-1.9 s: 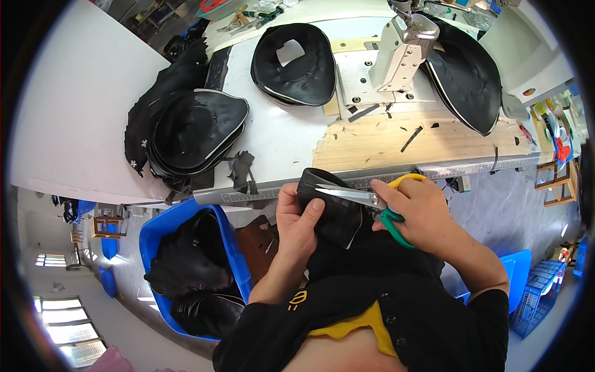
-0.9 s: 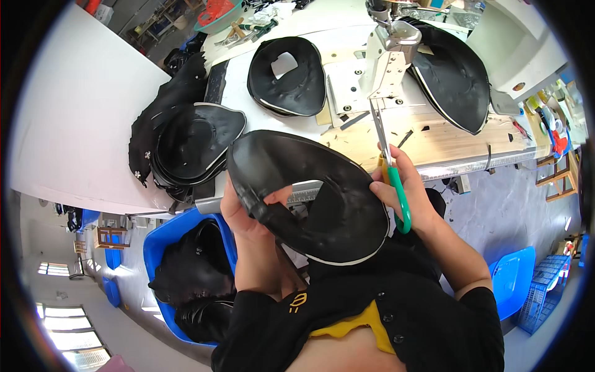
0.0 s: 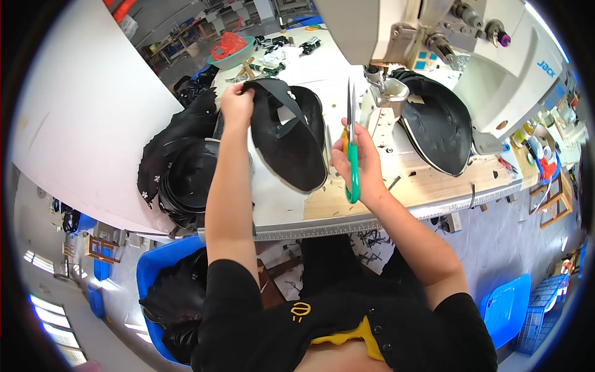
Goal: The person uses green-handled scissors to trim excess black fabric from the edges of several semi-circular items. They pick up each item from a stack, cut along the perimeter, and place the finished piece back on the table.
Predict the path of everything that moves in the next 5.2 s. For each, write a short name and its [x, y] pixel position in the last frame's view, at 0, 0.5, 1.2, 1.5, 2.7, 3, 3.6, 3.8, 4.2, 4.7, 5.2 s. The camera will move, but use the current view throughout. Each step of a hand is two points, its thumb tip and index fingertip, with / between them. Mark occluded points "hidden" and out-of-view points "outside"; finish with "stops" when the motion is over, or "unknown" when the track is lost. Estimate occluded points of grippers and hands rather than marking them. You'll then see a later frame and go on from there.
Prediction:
scissors with green and yellow handles: [351, 138] [351, 160] [347, 158] [350, 158] [352, 192] [329, 213] [322, 179] [322, 183] [321, 169] [375, 196] [371, 194]
black leather shoe upper with white trim: [288, 138] [302, 129] [294, 127] stops
black leather shoe upper with white trim: [193, 174] [193, 174] [206, 165] [207, 168] [341, 235] [353, 241] [321, 222] [321, 230] [328, 228] [336, 221] [338, 221]
left hand: [250, 92]/[245, 90] [282, 100]/[266, 89] [180, 181]/[170, 173] [179, 177]/[172, 173] [312, 177]/[311, 173] [327, 166]/[326, 163] [319, 205]/[320, 200] [317, 210]/[316, 212] [316, 209]/[322, 207] [315, 205]/[322, 199] [326, 205]/[326, 203]
right hand: [334, 157]/[341, 128] [345, 170]/[351, 146] [344, 171]/[348, 146] [346, 172]/[351, 146] [346, 215]/[351, 175] [341, 220]/[322, 190] [322, 200]/[315, 166] [321, 208]/[317, 176] [324, 188]/[320, 159] [387, 203]/[370, 178] [388, 198]/[370, 178]

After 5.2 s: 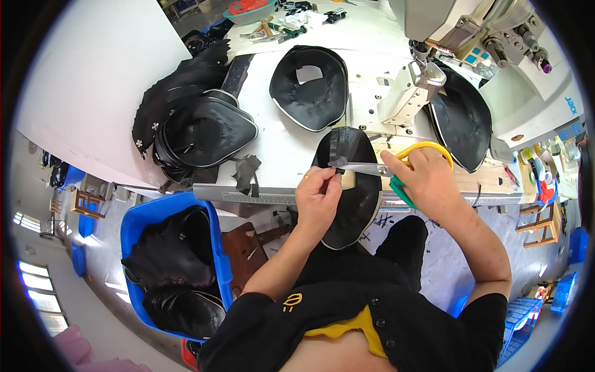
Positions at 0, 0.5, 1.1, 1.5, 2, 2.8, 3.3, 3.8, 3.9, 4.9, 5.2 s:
scissors with green and yellow handles: [386, 170] [386, 163] [349, 152] [351, 138] [353, 137] [356, 137] [339, 153] [391, 210] [391, 210] [379, 220] [378, 218]
black leather shoe upper with white trim: [349, 193] [350, 193] [337, 198] [328, 191] [330, 190] [331, 191] [351, 211] [339, 215] [342, 215] [343, 226] [344, 226]
left hand: [336, 176]/[337, 174] [322, 161]/[322, 160] [333, 204]/[333, 203] [321, 242]/[326, 245] [248, 174]/[246, 170] [254, 176]/[245, 164] [333, 199]/[336, 186] [315, 197]/[309, 184] [318, 200]/[313, 183] [339, 226]/[337, 219] [339, 224]/[337, 218]
right hand: [402, 178]/[389, 154] [386, 182]/[388, 152] [356, 163]/[355, 139] [356, 149]/[359, 127] [355, 150]/[359, 127] [357, 152]/[361, 128] [351, 165]/[343, 136] [396, 227]/[396, 193] [395, 228]/[396, 194] [387, 235]/[382, 201] [386, 235]/[384, 202]

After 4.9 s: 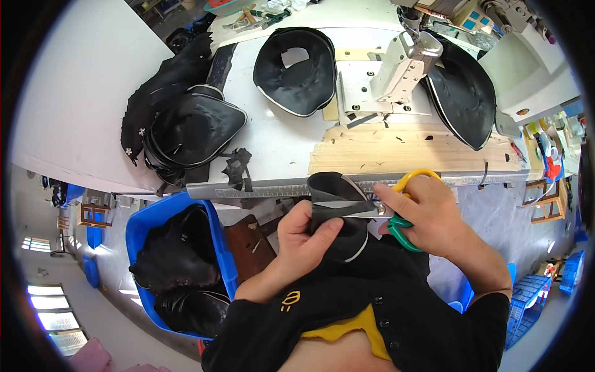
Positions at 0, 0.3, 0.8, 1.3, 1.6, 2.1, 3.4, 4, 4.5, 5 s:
scissors with green and yellow handles: [379, 208] [378, 207] [370, 200] [377, 202] [389, 195] [371, 202] [366, 211] [365, 206] [375, 190] [390, 178]
black leather shoe upper with white trim: [340, 219] [341, 217] [330, 210] [338, 219] [325, 211] [326, 214] [333, 218] [329, 215] [327, 207] [331, 202]
left hand: [335, 218]/[333, 211] [336, 216]/[333, 210] [291, 186]/[309, 182] [329, 214]/[327, 207] [311, 199]/[306, 192] [301, 197]/[298, 187] [325, 218]/[318, 210] [317, 209]/[312, 201] [309, 196]/[302, 183] [275, 179]/[284, 156]
right hand: [389, 224]/[381, 189] [388, 223]/[383, 189] [368, 231]/[367, 187] [390, 219]/[384, 184] [386, 222]/[388, 180] [373, 223]/[374, 185] [369, 240]/[367, 196] [369, 234]/[370, 191] [369, 222]/[373, 180] [372, 201]/[383, 161]

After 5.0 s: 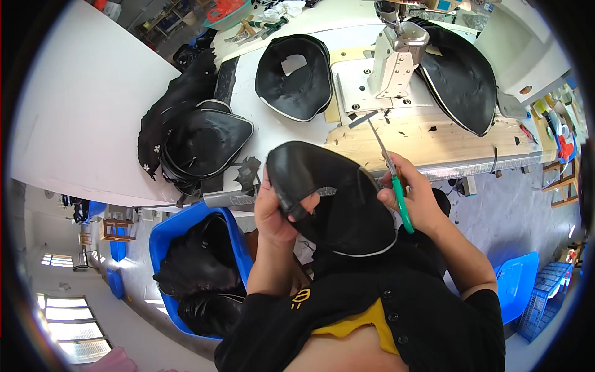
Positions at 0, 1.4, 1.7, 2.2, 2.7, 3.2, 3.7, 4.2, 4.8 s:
scissors with green and yellow handles: [393, 173] [417, 129] [424, 125] [424, 123] [426, 121] [426, 120] [429, 123] [427, 122] [353, 100]
black leather shoe upper with white trim: [333, 202] [329, 159] [279, 104] [294, 80] [283, 66] [273, 66] stops
black leather shoe upper with white trim: [207, 142] [207, 142] [207, 142] [207, 142] [207, 142] [207, 142] [206, 142] [209, 144] [335, 165]
stack of black leather shoe uppers: [294, 81] [294, 81] [294, 81] [294, 81] [283, 68] [273, 68] stops
left hand: [277, 183]/[283, 161] [297, 178]/[273, 151] [247, 112]/[242, 95] [321, 120]/[292, 90] [314, 92]/[311, 72] [188, 135]/[171, 129] [168, 144]/[167, 143] [172, 141]/[166, 141] [310, 115]/[303, 111]
right hand: [376, 198]/[385, 157] [406, 150]/[401, 123] [412, 142]/[406, 117] [415, 139]/[407, 115] [416, 135]/[408, 113] [417, 135]/[408, 113] [418, 136]/[411, 114] [415, 135]/[410, 113] [345, 130]/[350, 74]

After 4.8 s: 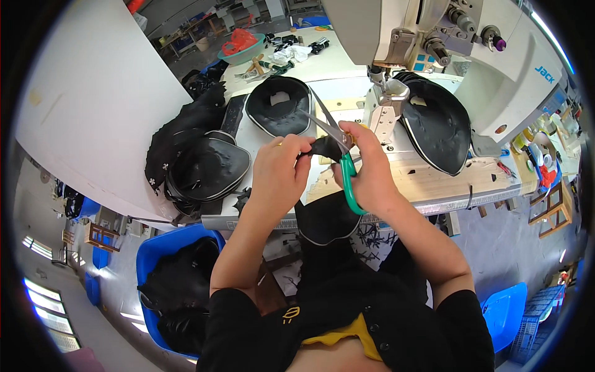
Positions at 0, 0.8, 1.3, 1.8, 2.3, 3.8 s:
scissors with green and yellow handles: [344, 145] [360, 153] [355, 176] [360, 175] [398, 183] [386, 168]
black leather shoe upper with white trim: [325, 197] [337, 225] [334, 223] [338, 220] [348, 218] [356, 218]
left hand: [308, 155]/[304, 151] [336, 198]/[334, 193] [334, 180]/[335, 181] [334, 175]/[332, 178] [346, 176]/[344, 176] [258, 186]/[253, 186]
right hand: [336, 170]/[344, 124] [348, 169]/[353, 147] [335, 190]/[351, 165] [341, 196]/[351, 161] [408, 204]/[401, 173] [371, 184]/[377, 158]

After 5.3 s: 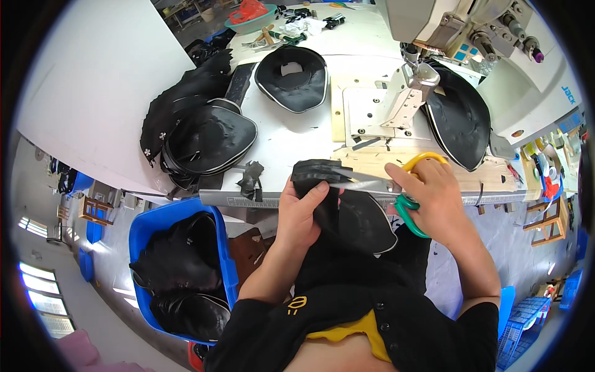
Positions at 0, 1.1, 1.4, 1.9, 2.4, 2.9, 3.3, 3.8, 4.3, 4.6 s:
scissors with green and yellow handles: [392, 186] [390, 198] [387, 200] [394, 196] [405, 193] [391, 206] [392, 208] [396, 200] [387, 201] [395, 199]
left hand: [326, 184]/[320, 171] [339, 210]/[334, 198] [350, 211]/[342, 207] [330, 193]/[321, 189] [330, 195]/[320, 185] [331, 197]/[321, 187] [343, 211]/[332, 198] [348, 214]/[337, 198] [329, 194]/[320, 179] [332, 198]/[323, 181]
right hand: [396, 202]/[393, 166] [413, 202]/[392, 175] [405, 204]/[389, 175] [402, 212]/[399, 175] [397, 224]/[400, 182] [394, 233]/[393, 190] [395, 233]/[393, 192] [395, 227]/[399, 186] stops

